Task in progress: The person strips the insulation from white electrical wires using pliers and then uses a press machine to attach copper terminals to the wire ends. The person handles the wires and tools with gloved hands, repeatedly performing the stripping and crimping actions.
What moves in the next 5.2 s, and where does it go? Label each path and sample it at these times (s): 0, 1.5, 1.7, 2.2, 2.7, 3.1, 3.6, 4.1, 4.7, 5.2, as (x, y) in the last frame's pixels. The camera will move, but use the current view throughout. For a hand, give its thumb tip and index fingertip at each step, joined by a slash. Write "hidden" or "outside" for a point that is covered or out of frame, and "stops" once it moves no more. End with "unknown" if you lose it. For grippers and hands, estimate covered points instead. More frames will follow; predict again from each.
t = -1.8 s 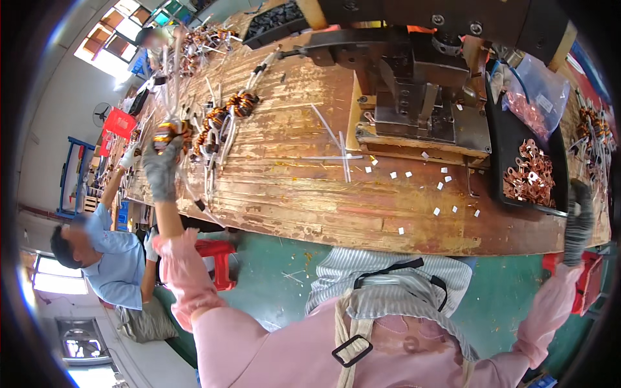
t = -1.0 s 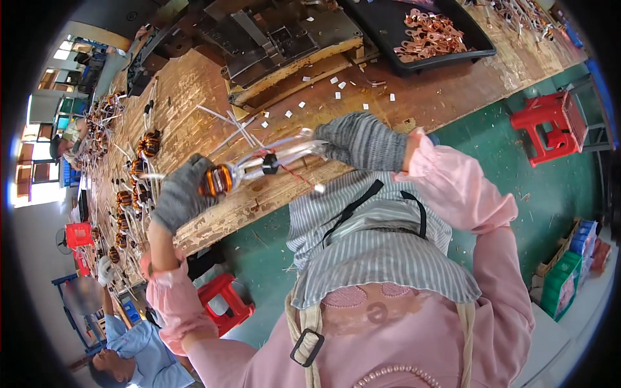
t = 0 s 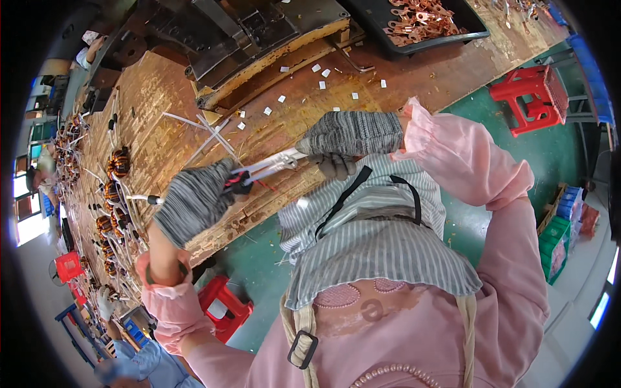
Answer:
copper toroidal coil with white wires: (227, 182) (211, 166) (211, 164) (208, 169) (215, 176) (220, 175) (217, 168) (217, 162) stops
copper ring terminal: hidden hidden hidden hidden hidden hidden hidden (325, 101) (296, 119) (294, 123)
left hand: (233, 201)/(230, 177) (226, 171)/(216, 157) (224, 170)/(213, 156) (221, 173)/(209, 161) (227, 181)/(216, 170) (229, 179)/(221, 168) (231, 175)/(224, 159) (229, 173)/(223, 154) (227, 178)/(220, 157) (233, 172)/(221, 152)
right hand: (299, 148)/(314, 167) outside outside (280, 118)/(260, 94) (283, 155)/(280, 165) outside outside (333, 102)/(320, 93) (307, 110)/(297, 101) (301, 127)/(297, 112)

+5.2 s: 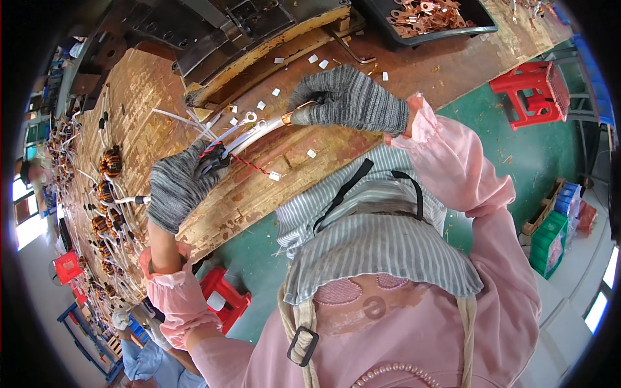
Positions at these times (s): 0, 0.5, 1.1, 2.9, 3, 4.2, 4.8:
copper toroidal coil with white wires: (206, 161) (195, 185) (180, 148) (144, 122) (144, 122) (86, 250) (547, 20)
copper ring terminal: (290, 117) (289, 113) (270, 82) (227, 29) (227, 28) hidden hidden
left hand: (226, 169)/(214, 148) (209, 189)/(200, 162) (166, 172)/(173, 139) (137, 143)/(139, 102) (137, 143)/(139, 102) (203, 258)/(201, 185) (291, 147)/(295, 130)
right hand: (298, 122)/(294, 105) (292, 110)/(292, 105) (286, 81)/(273, 76) (244, 2)/(241, 2) outside (247, 218)/(229, 166) (517, 46)/(522, 49)

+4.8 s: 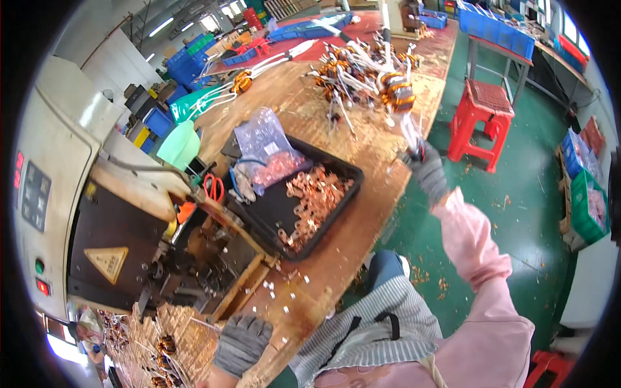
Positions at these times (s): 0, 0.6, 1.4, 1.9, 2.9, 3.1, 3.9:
copper toroidal coil with white wires: hidden hidden (168, 346) (215, 354) (224, 351) (231, 367) (240, 369)
left hand: (264, 341)/(264, 332) (218, 365)/(209, 357) (178, 361)/(178, 365) (220, 386)/(223, 385) (232, 372)/(210, 355) (241, 372)/(224, 351) (249, 371)/(243, 356)
right hand: (395, 153)/(402, 148) (393, 92)/(392, 82) (402, 187)/(394, 181) (296, 356)/(291, 352) (250, 352)/(255, 358) (257, 359)/(268, 365) (272, 349)/(272, 334)

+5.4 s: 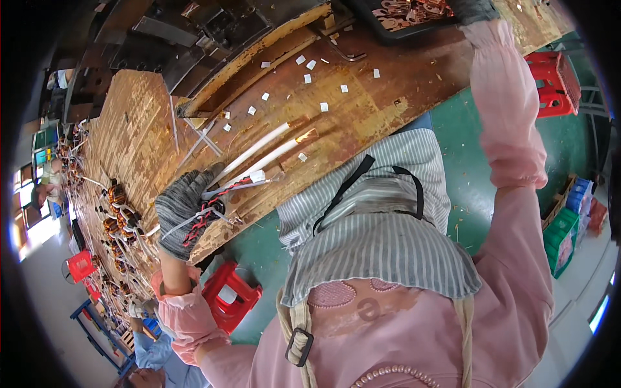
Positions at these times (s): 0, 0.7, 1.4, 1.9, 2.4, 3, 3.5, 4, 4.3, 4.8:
copper toroidal coil with white wires: (201, 197) (202, 197) (200, 191) (157, 186) (126, 158) (119, 150) (123, 149) (124, 158) (142, 181) outside
copper ring terminal: hidden (305, 128) (305, 129) (263, 86) (220, 43) (215, 32) (220, 34) (218, 37) (259, 91) hidden
left hand: (211, 197)/(212, 168) (211, 197)/(210, 172) (206, 190)/(211, 164) (160, 183)/(168, 151) (143, 161)/(141, 118) (139, 155)/(131, 114) (139, 154)/(132, 113) (142, 160)/(131, 122) (140, 188)/(147, 146) (509, 240)/(554, 178)
right hand: outside (316, 118)/(306, 109) (314, 128)/(311, 127) (284, 77)/(274, 69) (240, 24)/(233, 23) (218, 16)/(216, 18) outside outside (280, 84)/(277, 51) (402, 122)/(395, 84)

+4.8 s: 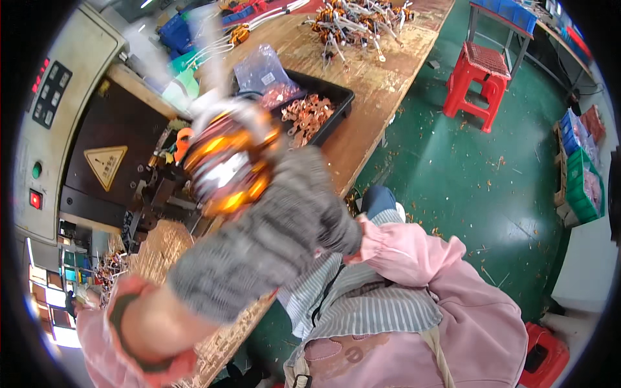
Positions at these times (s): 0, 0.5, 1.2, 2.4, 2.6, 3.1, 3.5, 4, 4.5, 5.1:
copper toroidal coil with white wires: (229, 160) outside hidden hidden hidden hidden hidden hidden hidden hidden
copper toroidal coil with white wires: (145, 303) (145, 303) (145, 303) (160, 277) (153, 278) (174, 301) (164, 305) (176, 290) (197, 268) (202, 266)
copper toroidal coil with white wires: (168, 330) (168, 330) (168, 330) (176, 296) (171, 295) (176, 298) stops
left hand: (277, 225)/(307, 186) (240, 257)/(243, 248) (146, 334)/(142, 334) (183, 304)/(177, 298) (179, 301)/(173, 296) (200, 308)/(195, 303) (201, 320)/(187, 312) (216, 323)/(207, 309) (240, 303)/(234, 290) (242, 302)/(241, 287)
right hand: (293, 215)/(283, 198) (374, 13)/(378, 14) (387, 49)/(384, 44) (332, 177)/(327, 175) (333, 192)/(328, 191) (298, 250)/(290, 248) (243, 301)/(225, 296) (265, 283)/(255, 278) (266, 275)/(261, 269) (279, 275)/(291, 273)

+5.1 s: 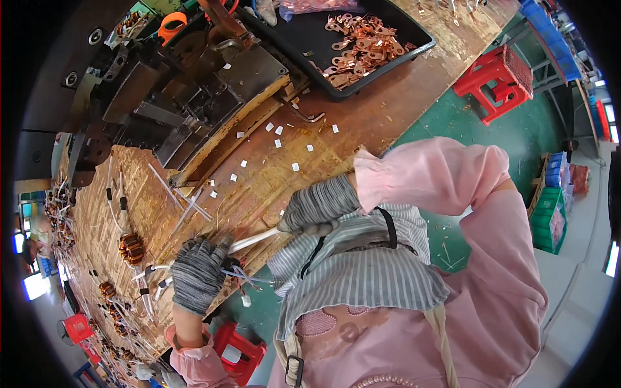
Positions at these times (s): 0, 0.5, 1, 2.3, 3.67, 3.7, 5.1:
copper toroidal coil with white wires: (215, 260) (208, 233) (198, 230) (192, 233) (188, 230) stops
copper ring terminal: hidden hidden hidden hidden (274, 156) (270, 155) (260, 176)
left hand: (226, 261)/(224, 240) (221, 235)/(212, 210) (207, 239)/(208, 210) (201, 252)/(200, 225) (195, 242)/(193, 214) (195, 241)/(193, 214) (196, 235)/(194, 219)
right hand: (286, 232)/(297, 229) (345, 36)/(343, 29) (340, 36)/(339, 32) (263, 176)/(248, 145) (284, 153)/(276, 138) (282, 152)/(273, 138) (273, 176)/(262, 165)

